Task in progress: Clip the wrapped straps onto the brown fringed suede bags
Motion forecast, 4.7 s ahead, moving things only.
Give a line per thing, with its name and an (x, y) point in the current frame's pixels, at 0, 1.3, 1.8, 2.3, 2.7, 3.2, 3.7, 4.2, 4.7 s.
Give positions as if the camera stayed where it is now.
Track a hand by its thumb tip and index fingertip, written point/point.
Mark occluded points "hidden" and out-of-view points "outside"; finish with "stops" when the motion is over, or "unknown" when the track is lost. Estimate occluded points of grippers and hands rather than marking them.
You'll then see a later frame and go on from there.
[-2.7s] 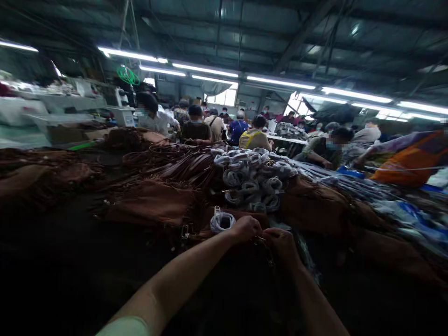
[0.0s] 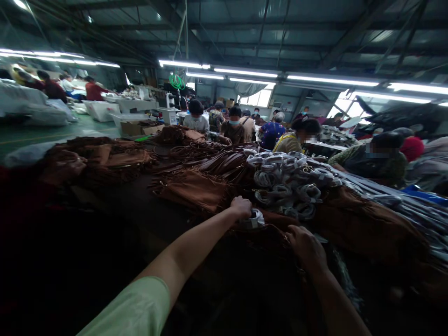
coiled strap in white wrapping: (253, 219) (256, 251) hidden hidden hidden hidden hidden hidden hidden
left hand: (250, 215)/(250, 212) (265, 217)/(270, 217) (275, 225)/(276, 225) (233, 234)/(238, 221) (232, 226)/(236, 222) (235, 227)/(241, 222) (253, 234)/(257, 225) (290, 247)/(290, 246) (290, 240)/(290, 236)
right hand: (289, 233)/(288, 227) (274, 259)/(267, 250) unknown

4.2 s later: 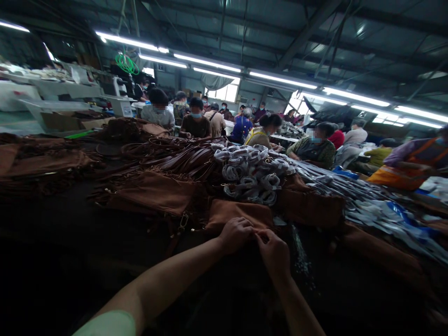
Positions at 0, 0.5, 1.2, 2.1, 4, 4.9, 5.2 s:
brown fringed suede bag: (241, 217) (241, 217) (239, 219) (241, 220) (286, 185) hidden hidden
brown fringed suede bag: (154, 193) (154, 193) (154, 193) (154, 193) (161, 192) (165, 185) (186, 180)
left hand: (255, 236)/(256, 234) (255, 229)/(255, 225) (252, 236)/(251, 232) (245, 229)/(243, 229) (184, 208)/(183, 203) (166, 189)/(159, 196) (194, 186)/(191, 194)
right hand: (255, 234)/(256, 233) (274, 252)/(275, 253) (262, 242)/(260, 237) (286, 238)/(288, 240) (263, 201)/(263, 199) (221, 207)/(217, 208) unknown

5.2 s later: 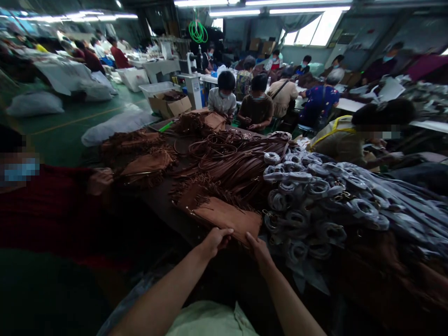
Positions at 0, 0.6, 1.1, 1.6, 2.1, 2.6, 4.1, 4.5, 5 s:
brown fringed suede bag: (227, 218) (250, 232) (262, 244) (271, 252) (269, 250) (266, 249) (268, 249) (266, 250) (264, 251)
left hand: (233, 228)/(230, 232) (246, 247)/(238, 256) (237, 237)/(234, 227) (276, 269)/(272, 270) (282, 276)/(281, 275) (268, 269)/(272, 265) (287, 270)/(287, 270) (283, 273)/(285, 276) (280, 275)/(285, 279)

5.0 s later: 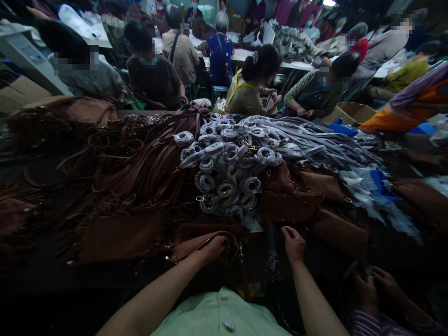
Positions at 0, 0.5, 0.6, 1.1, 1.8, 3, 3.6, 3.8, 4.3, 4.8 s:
left hand: (227, 248)/(231, 248) (225, 250)/(231, 251) (225, 250)/(230, 250) (222, 247)/(229, 246) (226, 250)/(227, 247) (224, 247)/(225, 248) (225, 238)/(228, 237) (225, 231)/(225, 233) (213, 206)/(215, 203) (217, 198)/(219, 198)
right hand: (284, 228)/(284, 228) (279, 225)/(280, 224) (278, 225)/(280, 226) (235, 259)/(235, 263) (231, 256)/(233, 258) (228, 250)/(227, 250) (228, 243)/(227, 242) (229, 238)/(228, 237) (227, 232)/(225, 232) (226, 233)/(225, 234)

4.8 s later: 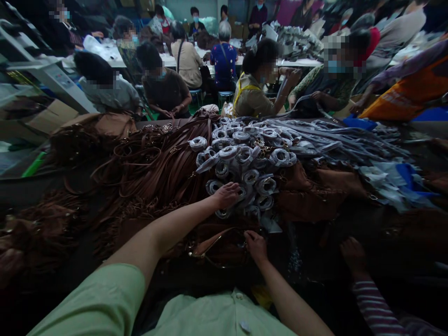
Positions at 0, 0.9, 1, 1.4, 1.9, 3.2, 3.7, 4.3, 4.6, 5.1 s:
coiled strap in white wrapping: (239, 192) (236, 203) (227, 216) (221, 235) (211, 235) (213, 235) stops
left hand: (235, 200)/(236, 199) (237, 212)/(240, 203) (237, 225)/(236, 215) (244, 247)/(246, 241) (239, 234)/(239, 232) (242, 238)/(244, 236) (244, 231)/(244, 231) (247, 234)/(249, 233) stops
right hand: (246, 234)/(244, 235) (247, 234)/(244, 235) (247, 235)/(244, 235) (247, 235)/(245, 235) (248, 234)/(246, 235) (245, 237)/(245, 242) (244, 239)/(246, 236) (259, 233)/(259, 232) stops

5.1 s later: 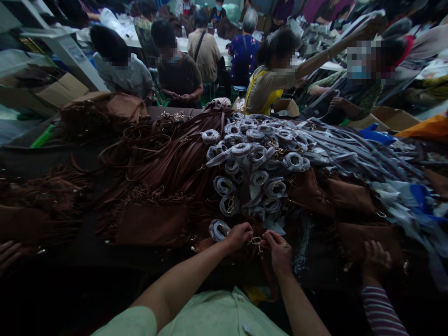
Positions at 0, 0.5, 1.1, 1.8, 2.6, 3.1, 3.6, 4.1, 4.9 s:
right hand: (266, 234)/(266, 231) (254, 237)/(254, 237) (253, 239)/(253, 239) (255, 238)/(253, 238) (254, 239)/(253, 238) (253, 239)/(252, 238) (254, 237)/(252, 237) (256, 236)/(253, 236) (254, 241)/(251, 240)

